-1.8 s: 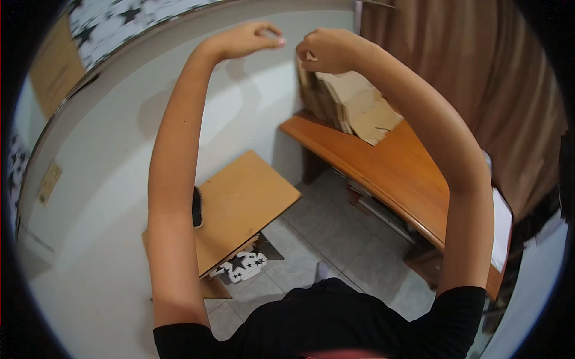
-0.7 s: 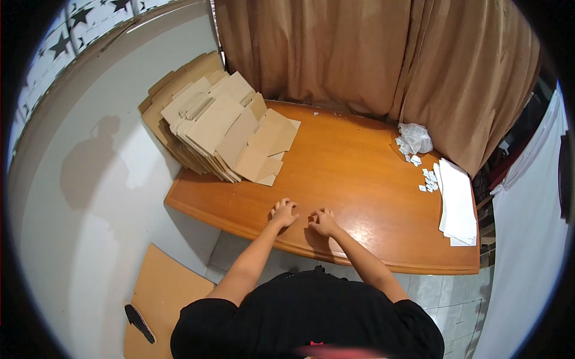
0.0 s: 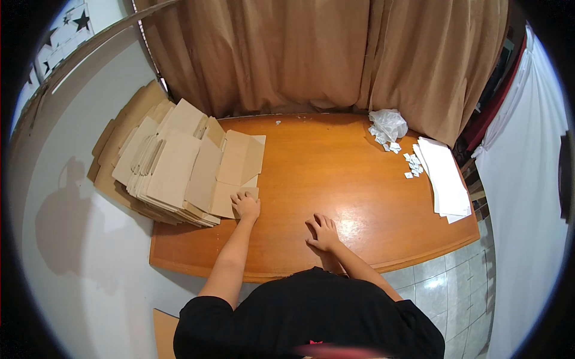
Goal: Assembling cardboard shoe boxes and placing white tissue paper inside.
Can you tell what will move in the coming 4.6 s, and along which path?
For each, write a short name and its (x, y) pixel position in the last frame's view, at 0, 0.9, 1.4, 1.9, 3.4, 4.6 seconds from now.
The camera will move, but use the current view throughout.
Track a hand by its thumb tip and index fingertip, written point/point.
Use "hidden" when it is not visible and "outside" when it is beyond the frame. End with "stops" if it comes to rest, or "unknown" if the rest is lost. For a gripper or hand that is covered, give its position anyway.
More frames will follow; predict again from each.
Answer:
brown cardboard shoe box: (215, 172) (327, 162) (379, 165) (374, 166) (355, 203) (354, 207)
left hand: (258, 202)/(245, 193) (317, 164)/(315, 167) (342, 212)/(336, 211) (313, 205)/(288, 197) (327, 232)/(294, 201) (339, 229)/(323, 203)
right hand: (307, 240)/(308, 222) (354, 187)/(344, 191) (385, 184)/(375, 177) (387, 172)/(373, 156) (382, 203)/(385, 177) (367, 205)/(379, 188)

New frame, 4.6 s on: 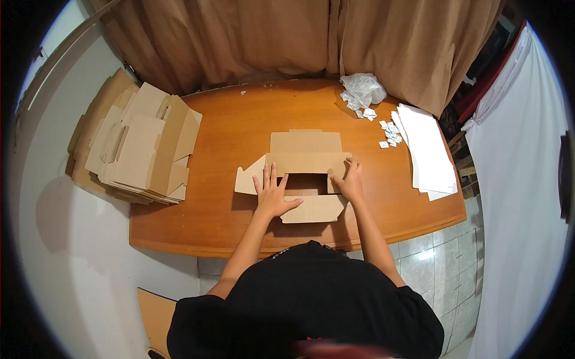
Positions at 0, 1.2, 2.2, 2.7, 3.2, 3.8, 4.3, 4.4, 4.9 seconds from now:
brown cardboard shoe box: (307, 180) (305, 176) (305, 175) (304, 176) (307, 175) (305, 170) (304, 171) (304, 171) (302, 164)
left hand: (302, 202)/(286, 174) (306, 200)/(295, 171) (283, 185)/(265, 164) (304, 204)/(289, 183) (293, 221)/(289, 190) (286, 172)/(274, 156) (284, 175)/(267, 160) (278, 177)/(260, 167) (274, 180)/(264, 183)
right hand: (335, 177)/(349, 159) (328, 179)/(346, 153) (323, 175)/(332, 148) (322, 172)/(333, 150) (329, 164)/(334, 152) (327, 168)/(334, 153) (325, 174)/(335, 152) (325, 173)/(334, 153) (332, 166)/(348, 152)

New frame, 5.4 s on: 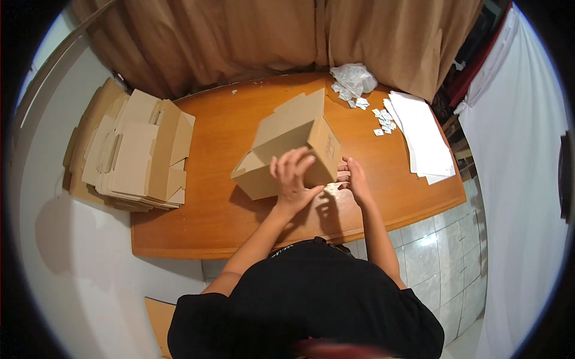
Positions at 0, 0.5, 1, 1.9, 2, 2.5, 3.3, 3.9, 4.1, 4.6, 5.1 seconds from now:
brown cardboard shoe box: (287, 151) (315, 168) (339, 147) (335, 144) (320, 148) stops
white tissue paper sheet: (422, 135) (422, 135) (422, 135) (427, 133) (423, 133) (371, 144) (329, 158) (324, 153) (323, 153) (319, 148) (327, 145)
left hand: (321, 187)/(312, 158) (328, 199)/(329, 183) (327, 166)/(315, 150) (392, 162)/(390, 152) (391, 149)/(386, 145) (343, 151)/(340, 151) (304, 173)/(297, 163) (339, 188)/(327, 175) (341, 181)/(325, 169) (340, 174)/(317, 161) (309, 138)/(299, 129)
right hand: (349, 159)/(344, 159) (360, 187)/(358, 188) (388, 165)/(388, 165) (412, 155)/(414, 155) (406, 153)/(409, 153) (358, 164)/(361, 158) (360, 155)/(364, 153) (328, 144)/(333, 129) unknown

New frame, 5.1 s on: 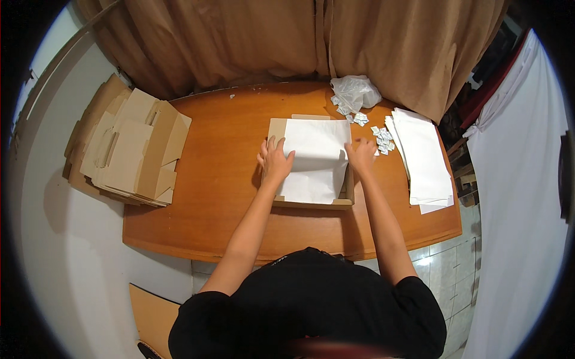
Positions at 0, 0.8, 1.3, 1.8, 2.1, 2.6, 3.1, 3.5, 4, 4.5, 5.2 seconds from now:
white tissue paper sheet: (314, 162) (310, 158) (303, 158) (300, 155) (301, 156) (303, 159) (302, 157) (302, 157) (300, 158) (302, 158) (307, 172)
left hand: (295, 153)/(288, 142) (311, 162)/(309, 144) (305, 163)/(296, 143) (321, 171)/(320, 146) unknown
right hand: (349, 144)/(358, 137) (337, 150)/(352, 135) (337, 152)/(341, 140) (327, 163)/(328, 147) (360, 155)/(370, 147) (366, 166)/(366, 162) (349, 144)/(351, 133) (332, 136)/(343, 129) (326, 145)/(332, 140) (334, 143)/(333, 138) (343, 158)/(343, 148)

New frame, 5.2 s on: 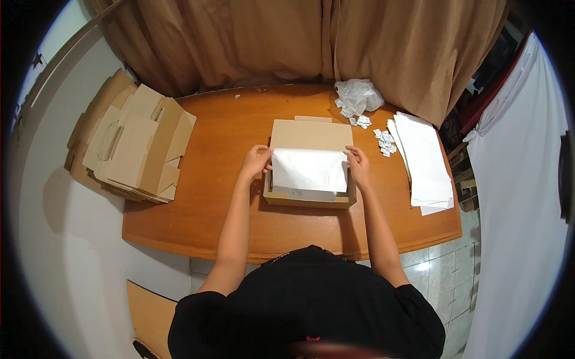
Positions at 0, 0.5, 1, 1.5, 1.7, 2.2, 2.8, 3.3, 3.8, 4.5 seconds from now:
brown cardboard shoe box: (311, 163) (311, 163) (311, 163) (312, 158) (312, 176) (308, 182) (312, 184) (299, 209) (275, 237) outside
left hand: (274, 152)/(267, 147) (278, 161)/(272, 148) (274, 175)/(267, 162) (288, 199)/(270, 174) (285, 199)/(270, 178) (282, 201)/(260, 186) (290, 205)/(268, 186) (280, 209)/(261, 205) (283, 275)/(268, 264) outside
right hand: (346, 158)/(346, 148) (346, 164)/(352, 148) (349, 167)/(355, 154) (360, 140)/(360, 140) (370, 146)/(359, 143) (345, 196)/(350, 181) (330, 213)/(338, 199) (327, 227)/(331, 216) (308, 260)/(310, 235) outside

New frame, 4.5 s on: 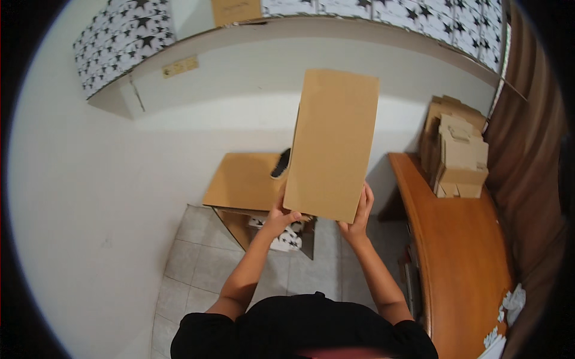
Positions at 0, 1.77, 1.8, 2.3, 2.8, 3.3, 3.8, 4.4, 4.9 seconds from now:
left hand: (302, 213)/(289, 182) outside outside outside outside (313, 5)/outside (464, 112)/(465, 98) (465, 213)/(457, 205) (452, 183)/(453, 170)
right hand: (335, 209)/(362, 184) outside outside outside outside (347, 11)/(356, 8) (497, 152)/(501, 151) (458, 232)/(460, 229) (452, 220)/(455, 218)

